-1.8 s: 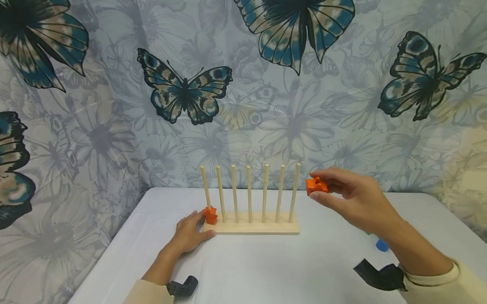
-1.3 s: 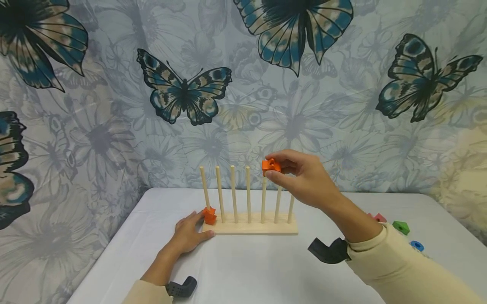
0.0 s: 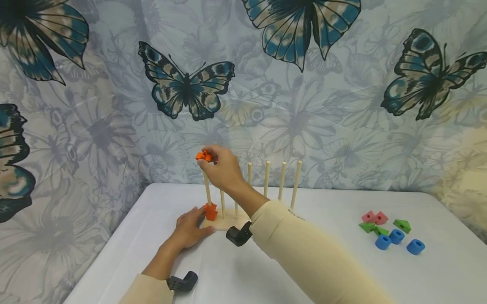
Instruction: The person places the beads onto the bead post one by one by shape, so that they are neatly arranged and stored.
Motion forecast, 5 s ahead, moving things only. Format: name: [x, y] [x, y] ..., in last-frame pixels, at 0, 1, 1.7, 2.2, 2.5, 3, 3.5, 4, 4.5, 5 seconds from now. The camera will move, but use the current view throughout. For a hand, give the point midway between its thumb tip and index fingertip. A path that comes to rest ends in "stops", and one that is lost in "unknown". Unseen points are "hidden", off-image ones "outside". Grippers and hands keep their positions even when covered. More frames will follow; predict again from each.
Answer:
orange star bead: [204, 157] [206, 178] [209, 197] stops
right hand: [205, 156] [211, 176] [215, 196] [221, 200] [230, 199] [262, 197] [311, 194] [355, 198] [395, 206] [396, 223]

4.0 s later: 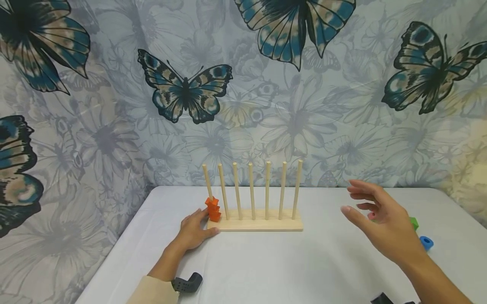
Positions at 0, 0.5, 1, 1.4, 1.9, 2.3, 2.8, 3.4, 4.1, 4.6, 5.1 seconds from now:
blue cylinder bead: [388, 241] [388, 241] [388, 241] [388, 241] [388, 241] [387, 243] [386, 244] [371, 220] [325, 192] [294, 170] [258, 152]
right hand: [355, 196] [398, 204] [401, 220] [397, 229] [393, 233] [394, 236] [390, 239] [376, 218] [332, 190] [297, 169] [260, 151]

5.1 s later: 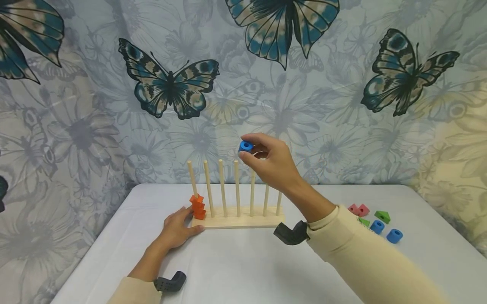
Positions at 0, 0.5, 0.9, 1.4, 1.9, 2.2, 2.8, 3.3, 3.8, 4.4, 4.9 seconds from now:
blue cylinder bead: [246, 149] [225, 151] [221, 154] [221, 164] [222, 175] [223, 185] [224, 200] [225, 208] [226, 213] stops
right hand: [247, 148] [226, 150] [222, 154] [223, 158] [225, 174] [226, 184] [228, 201] [231, 209] [237, 206] [260, 199] [298, 199]

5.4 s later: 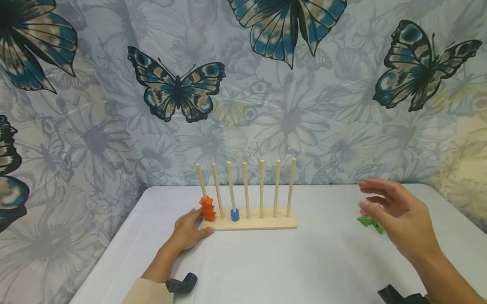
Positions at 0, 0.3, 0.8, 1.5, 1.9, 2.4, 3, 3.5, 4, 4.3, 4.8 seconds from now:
blue cylinder bead: [393, 229] [393, 229] [393, 229] [394, 227] [397, 221] [398, 202] [378, 186] [355, 168] [306, 155] [281, 151] [245, 146]
right hand: [371, 195] [405, 187] [414, 200] [399, 222] [404, 218] [405, 199] [385, 183] [362, 167] [312, 155] [285, 152] [247, 146]

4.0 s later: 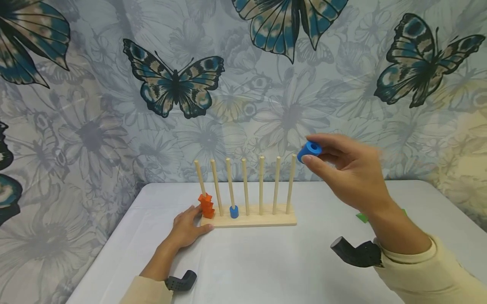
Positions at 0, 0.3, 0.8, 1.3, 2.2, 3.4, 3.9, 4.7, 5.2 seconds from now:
blue cylinder bead: [309, 152] [283, 148] [245, 143] [230, 148] [229, 166] [232, 197] [233, 204] stops
right hand: [314, 153] [286, 149] [247, 143] [232, 147] [233, 162] [237, 196] [239, 205] [258, 203] [285, 196]

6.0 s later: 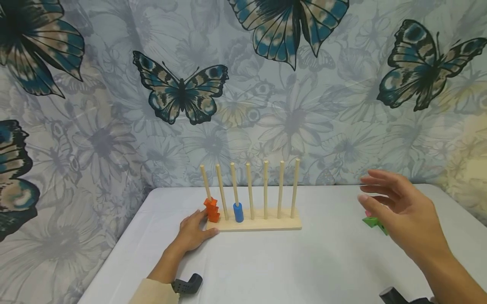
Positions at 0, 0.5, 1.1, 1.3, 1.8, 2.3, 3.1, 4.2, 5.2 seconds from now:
blue cylinder bead: [419, 239] [419, 239] [419, 239] [419, 239] [420, 238] [429, 236] [413, 199] [311, 153] [235, 153]
right hand: [371, 186] [416, 186] [437, 204] [434, 212] [427, 230] [431, 230] [420, 190] [314, 153] [237, 152]

